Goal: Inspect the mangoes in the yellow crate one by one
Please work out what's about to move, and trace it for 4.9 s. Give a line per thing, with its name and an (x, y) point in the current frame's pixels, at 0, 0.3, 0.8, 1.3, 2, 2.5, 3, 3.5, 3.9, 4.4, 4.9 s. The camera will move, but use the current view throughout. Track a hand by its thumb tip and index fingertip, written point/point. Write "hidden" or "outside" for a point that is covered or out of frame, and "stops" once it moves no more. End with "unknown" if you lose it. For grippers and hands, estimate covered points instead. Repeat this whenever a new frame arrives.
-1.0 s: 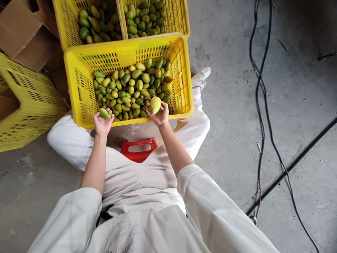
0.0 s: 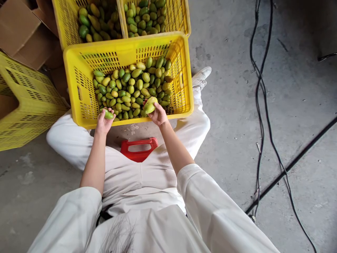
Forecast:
small green mango: (107, 115) (105, 116) (106, 112) (112, 109) (119, 110) (120, 109) (120, 108) (121, 108) (121, 110) (121, 108) (123, 109)
left hand: (104, 104)/(104, 110) (100, 103)/(102, 112) (105, 102)/(104, 107) (112, 103)/(111, 104) (121, 103)/(116, 103) (130, 110)/(122, 107) (127, 109)/(121, 107) (127, 108)/(122, 106) (130, 110)/(119, 108) (130, 107)/(123, 106) (132, 108)/(122, 106)
right hand: (153, 100)/(151, 99) (156, 97)/(154, 99) (159, 95)/(153, 96) (151, 95)/(149, 95) (151, 96)/(148, 95) (153, 95)/(151, 96) (149, 95)/(147, 97) stops

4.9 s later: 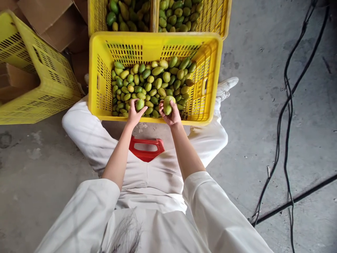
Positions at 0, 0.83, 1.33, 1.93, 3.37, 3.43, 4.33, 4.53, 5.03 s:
small green mango: (140, 105) (134, 102) (136, 102) (138, 103) (124, 106) (125, 107) (126, 103) (121, 104) (126, 103)
left hand: (148, 106)/(139, 101) (141, 102)/(131, 101) (140, 102)/(137, 99) (142, 104)/(138, 98) (121, 97)/(123, 100) (126, 98)/(126, 100) (124, 99)/(123, 99) (118, 96)/(122, 97) (124, 101)/(123, 98)
right hand: (168, 98)/(166, 98) (171, 98)/(169, 96) (172, 96)/(170, 95) (167, 96)/(166, 96) (172, 97)/(169, 97) (172, 97)/(167, 97) (173, 98)/(172, 95) (171, 99)/(170, 96) (174, 99)/(171, 97)

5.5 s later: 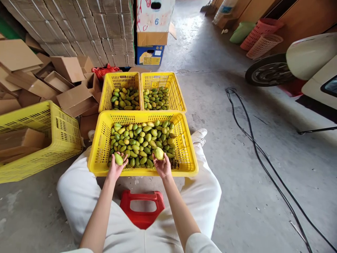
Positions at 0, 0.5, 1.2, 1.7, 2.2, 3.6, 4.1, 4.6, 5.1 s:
large yellow-green mango: (158, 153) (163, 158) (157, 155) (162, 159) (159, 154) (158, 160) (157, 159) (157, 157) (161, 158)
left hand: (115, 150)/(118, 154) (119, 154)/(120, 153) (115, 153)/(119, 154) (118, 154)/(118, 155) (116, 155)/(117, 154) (110, 151)/(114, 156) (114, 154)/(116, 154) (118, 155)/(118, 154) (118, 157)/(120, 151)

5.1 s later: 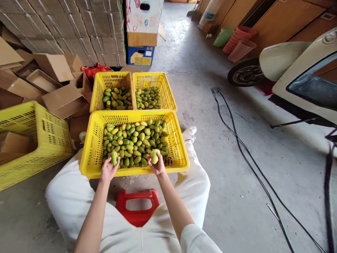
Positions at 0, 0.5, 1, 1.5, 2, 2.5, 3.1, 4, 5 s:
large yellow-green mango: (154, 156) (150, 155) (149, 158) (152, 159) (127, 102) hidden hidden hidden hidden
small green mango: (114, 158) (111, 161) (112, 165) (129, 162) (132, 163) (130, 163) (155, 92) hidden hidden
left hand: (112, 158)/(113, 151) (112, 154)/(112, 155) (117, 156)/(112, 158) (133, 161)/(130, 163) (133, 162)/(134, 161) (131, 162)/(131, 161) (142, 90)/(148, 94) (125, 135)/(127, 132) (127, 138)/(127, 133)
right hand: (154, 151)/(153, 151) (152, 154)/(151, 147) (148, 157)/(149, 151) (153, 151)/(154, 154) (134, 105)/(129, 107) (157, 162)/(158, 167) (159, 161)/(158, 167) (162, 162)/(159, 167) (161, 161)/(158, 162)

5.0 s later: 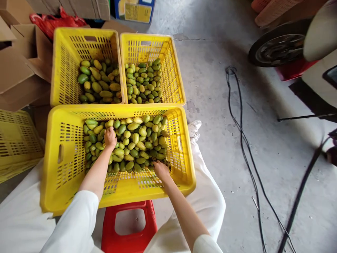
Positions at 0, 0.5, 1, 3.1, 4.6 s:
plump light green mango: hidden hidden (109, 158) (109, 178) (106, 182)
left hand: (114, 137)/(114, 130) (115, 143)/(113, 138) (115, 159)/(106, 155) (108, 174)/(107, 171) (99, 175)/(105, 174)
right hand: (156, 167)/(152, 167) (156, 163)/(154, 164) (155, 162)/(154, 163) (136, 176)/(140, 170) (145, 166)/(144, 166)

